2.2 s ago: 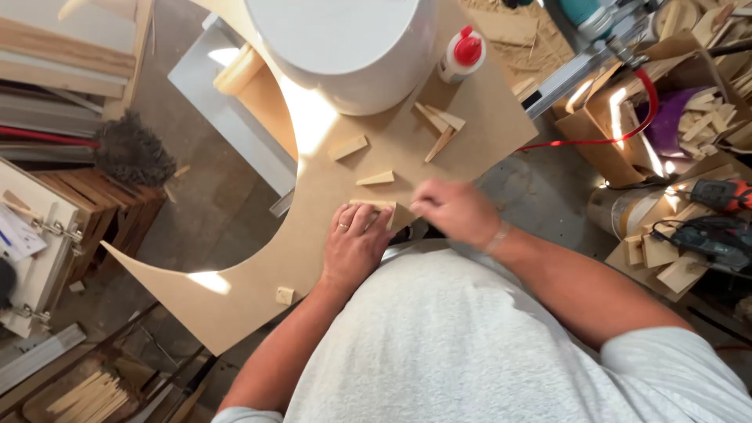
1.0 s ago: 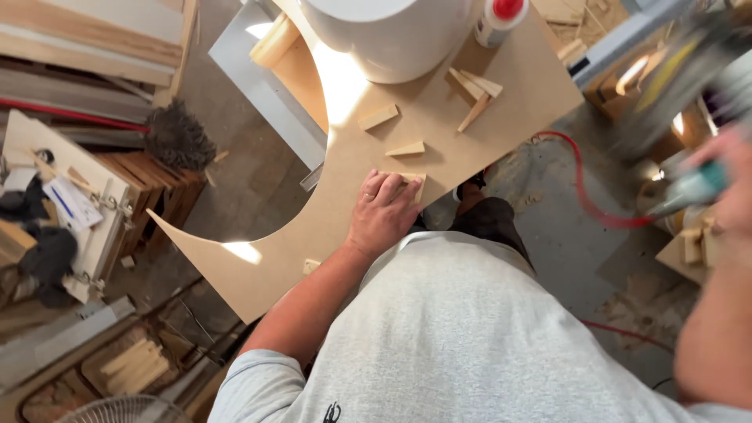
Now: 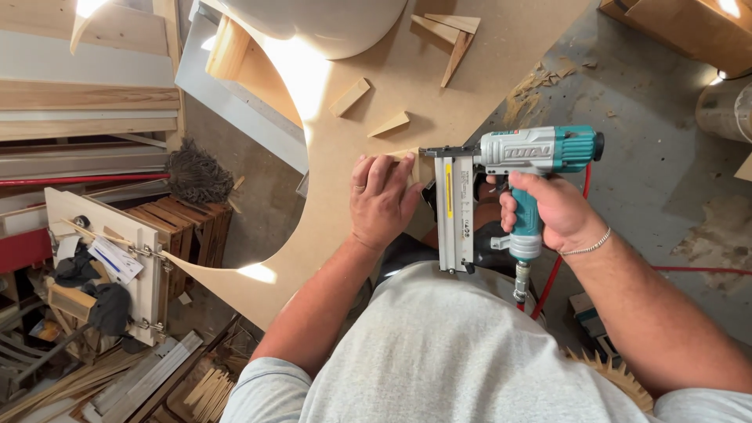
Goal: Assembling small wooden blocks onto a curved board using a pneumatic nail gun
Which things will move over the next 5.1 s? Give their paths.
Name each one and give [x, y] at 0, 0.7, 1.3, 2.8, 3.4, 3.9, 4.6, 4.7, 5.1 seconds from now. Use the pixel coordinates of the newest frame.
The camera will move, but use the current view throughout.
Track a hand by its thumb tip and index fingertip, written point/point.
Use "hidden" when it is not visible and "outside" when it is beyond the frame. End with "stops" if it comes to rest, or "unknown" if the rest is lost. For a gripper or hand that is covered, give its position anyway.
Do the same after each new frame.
teal and silver nail gun: [519, 170] [570, 189] [675, 192] [545, 207] [546, 205] [543, 206] [553, 199] [556, 197] [562, 194]
L-shaped pair of wooden wedges: [408, 160] [411, 161] [456, 160] [451, 154] [452, 155] [447, 153] stops
red air hose: [555, 270] [546, 315] [615, 301] [629, 115] [624, 114] [620, 112] [619, 111] [619, 111] [595, 116]
left hand: [422, 183]/[411, 157] [421, 184]/[415, 160] [454, 189]/[460, 162] [440, 152]/[452, 130] [451, 147]/[459, 137] [442, 148]/[442, 142] [450, 160]/[451, 136] stops
right hand: [510, 174]/[512, 198] [561, 191]/[541, 187] [623, 188]/[613, 203] [505, 217]/[496, 235] [510, 213]/[496, 230] [506, 218]/[494, 232] [518, 209]/[502, 228] [521, 207]/[505, 228] [534, 199]/[512, 229]

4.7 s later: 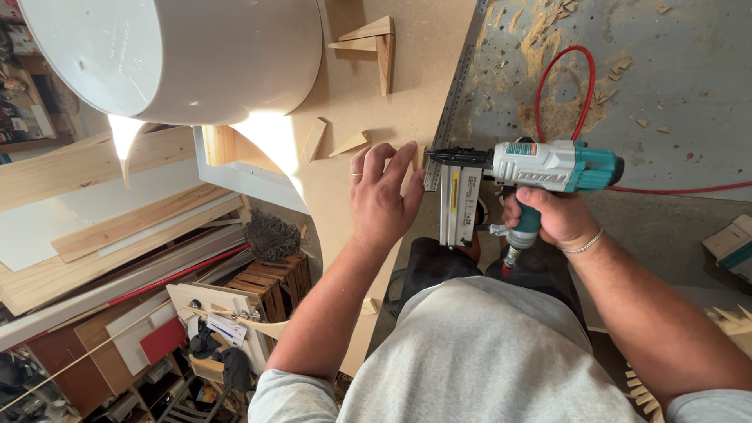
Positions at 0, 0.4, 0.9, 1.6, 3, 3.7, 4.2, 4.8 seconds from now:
red air hose: [570, 49] [543, 68] [547, 65] [539, 69] [534, 72] [528, 74] stops
left hand: [420, 170]/[411, 145] [419, 171]/[414, 145] [404, 166]/[400, 137] [410, 162]/[408, 148] [420, 168]/[406, 151] [406, 170]/[406, 152] [406, 171]/[404, 161] [435, 188]/[411, 166]
right hand: [519, 190]/[515, 217] [530, 178]/[522, 217] [527, 183]/[518, 218] stops

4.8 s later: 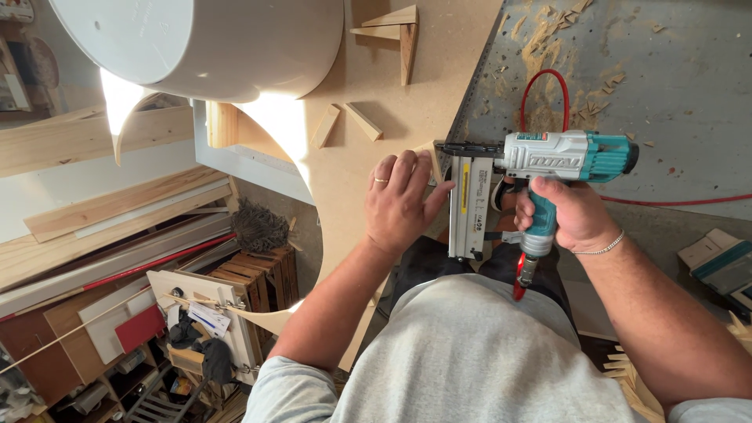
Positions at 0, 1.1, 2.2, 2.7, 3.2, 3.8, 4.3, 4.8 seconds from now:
teal and silver nail gun: [539, 172] [550, 144] [563, 138] [678, 146] [573, 55] outside outside outside
L-shaped pair of wooden wedges: [431, 155] [423, 152] [420, 153] [425, 169] [400, 181] [368, 199] [350, 198] [352, 181]
red air hose: [546, 72] [536, 67] [541, 73] [522, 150] [520, 162] [594, 16] outside outside
left hand: [449, 180]/[426, 157] [452, 181]/[426, 155] [448, 185]/[423, 163] [453, 182]/[414, 159] [411, 195]/[398, 182] [395, 201]/[366, 206] [372, 197]/[373, 220] [368, 201]/[375, 210]
right hand: [538, 177]/[531, 214] [545, 144]/[522, 155] [558, 145]/[534, 164] [675, 194]/[635, 176] [612, 115]/[592, 56] outside outside outside

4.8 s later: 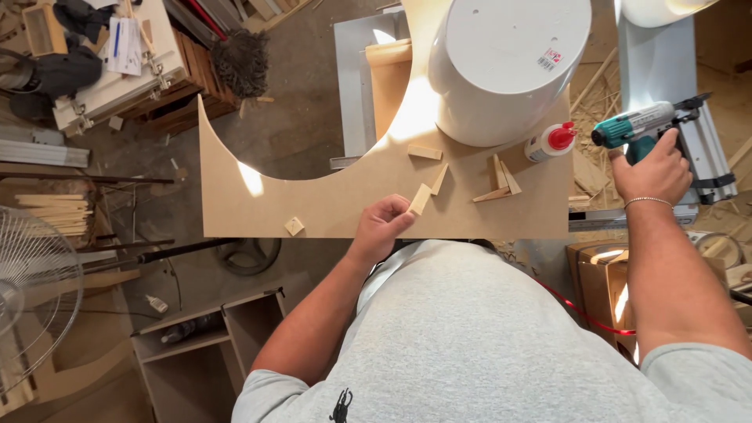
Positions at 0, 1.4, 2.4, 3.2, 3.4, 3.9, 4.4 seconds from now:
teal and silver nail gun: [652, 132] [631, 146] stops
L-shaped pair of wooden wedges: [419, 200] [358, 201] [331, 198] [335, 204] [339, 205] [340, 212] [344, 195]
red air hose: [582, 311] [625, 302] stops
left hand: [413, 215]/[408, 221] [371, 186]/[392, 181] [347, 189]/[356, 180] [352, 198]/[359, 185] [360, 201]/[365, 187] [353, 214]/[363, 200] [356, 204]/[362, 197]
right hand: [613, 151]/[675, 133] [387, 202]/[387, 193] [354, 205]/[358, 196] [355, 213]/[363, 200] [357, 214]/[364, 200] [363, 218]/[370, 192] [369, 209]/[381, 167]

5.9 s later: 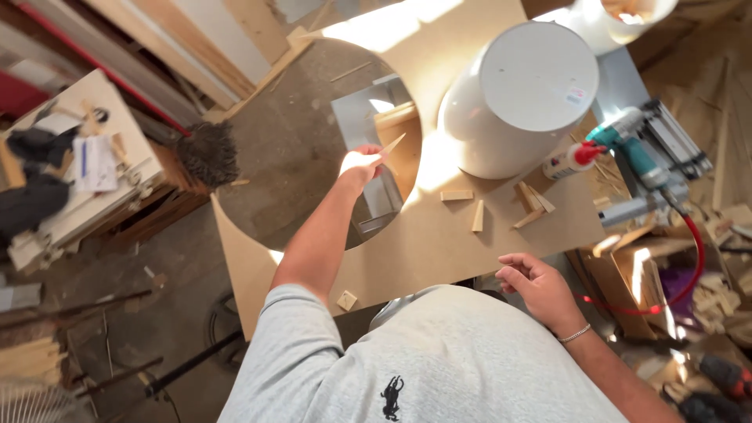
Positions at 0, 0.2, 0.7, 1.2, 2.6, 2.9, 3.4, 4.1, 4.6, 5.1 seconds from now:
glue bottle with red cap: [571, 160] [571, 160] [571, 160] [571, 160] [640, 74] [633, 80] stops
L-shaped pair of wooden wedges: [389, 149] [402, 138] [403, 165] [403, 165] [403, 165] [403, 165] [403, 165] [403, 165] [403, 165] hidden
three-wedge wooden assembly: [532, 206] [532, 206] [532, 206] [532, 206] [532, 206] [532, 206] [524, 204] [480, 216] [386, 128] [392, 137]
small wooden wedge: [457, 195] [457, 195] [457, 195] [457, 195] [471, 213] [467, 218] [479, 213] [432, 241] [377, 239] [301, 277]
small wooden wedge: [478, 217] [478, 217] [478, 217] [478, 217] [491, 211] [486, 214] [495, 210] [442, 237] [379, 235] [299, 274]
left hand: [386, 154]/[381, 154] [405, 142]/[396, 145] [396, 170]/[398, 151] [447, 224]/[447, 202] [482, 224]/[477, 205] [477, 232]/[467, 212] [484, 224]/[483, 214] [446, 252]/[434, 244] [386, 249]/[376, 242] [308, 287]/[301, 284]
right hand: [505, 269]/[501, 261] [515, 275]/[511, 267] [511, 273]/[507, 265] [542, 236]/[562, 207] [627, 80]/[655, 59] [651, 94]/[679, 76] [535, 220]/[527, 198] [490, 228]/[476, 209] [385, 155]/[377, 143] [394, 172]/[400, 171]

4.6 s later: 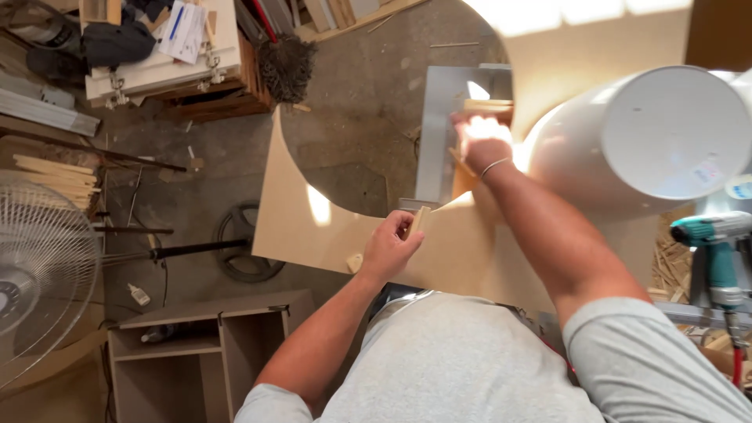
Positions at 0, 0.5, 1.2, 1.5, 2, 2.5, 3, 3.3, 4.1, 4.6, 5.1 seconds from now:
white plastic bucket: [640, 141] [640, 141] [640, 141] [640, 141] [640, 141] [640, 141] [631, 150] [626, 147] [600, 239] stops
small wooden wedge: [415, 222] [323, 223] [335, 212] [332, 222] [408, 239] [539, 279] [664, 275] [650, 272] [651, 284] [627, 309] [635, 313]
small wooden wedge: [421, 220] [330, 221] [342, 210] [338, 220] [414, 224] [545, 268] [642, 264] [645, 271] [652, 290] stops
small square wooden block: [355, 262] [355, 262] [371, 246] [409, 213] [470, 160] [470, 160] hidden hidden hidden hidden hidden
left hand: [421, 236]/[413, 225] [331, 236]/[325, 231] [340, 225]/[336, 214] [336, 233]/[337, 224] [406, 230]/[420, 226] [539, 261]/[533, 266] [726, 129]/outside [743, 125]/[749, 66] [712, 251]/[716, 185] [703, 256]/[700, 193] [710, 260]/[713, 196]
right hand: [459, 144]/[457, 128] [459, 164]/[465, 167] [373, 247]/[367, 244] [454, 157]/[459, 164] [411, 235]/[413, 215] [546, 264]/[544, 264] [657, 269]/[652, 271] [638, 279]/[645, 268] [649, 298]/[649, 283] [621, 315]/[631, 296] [625, 319]/[647, 326]

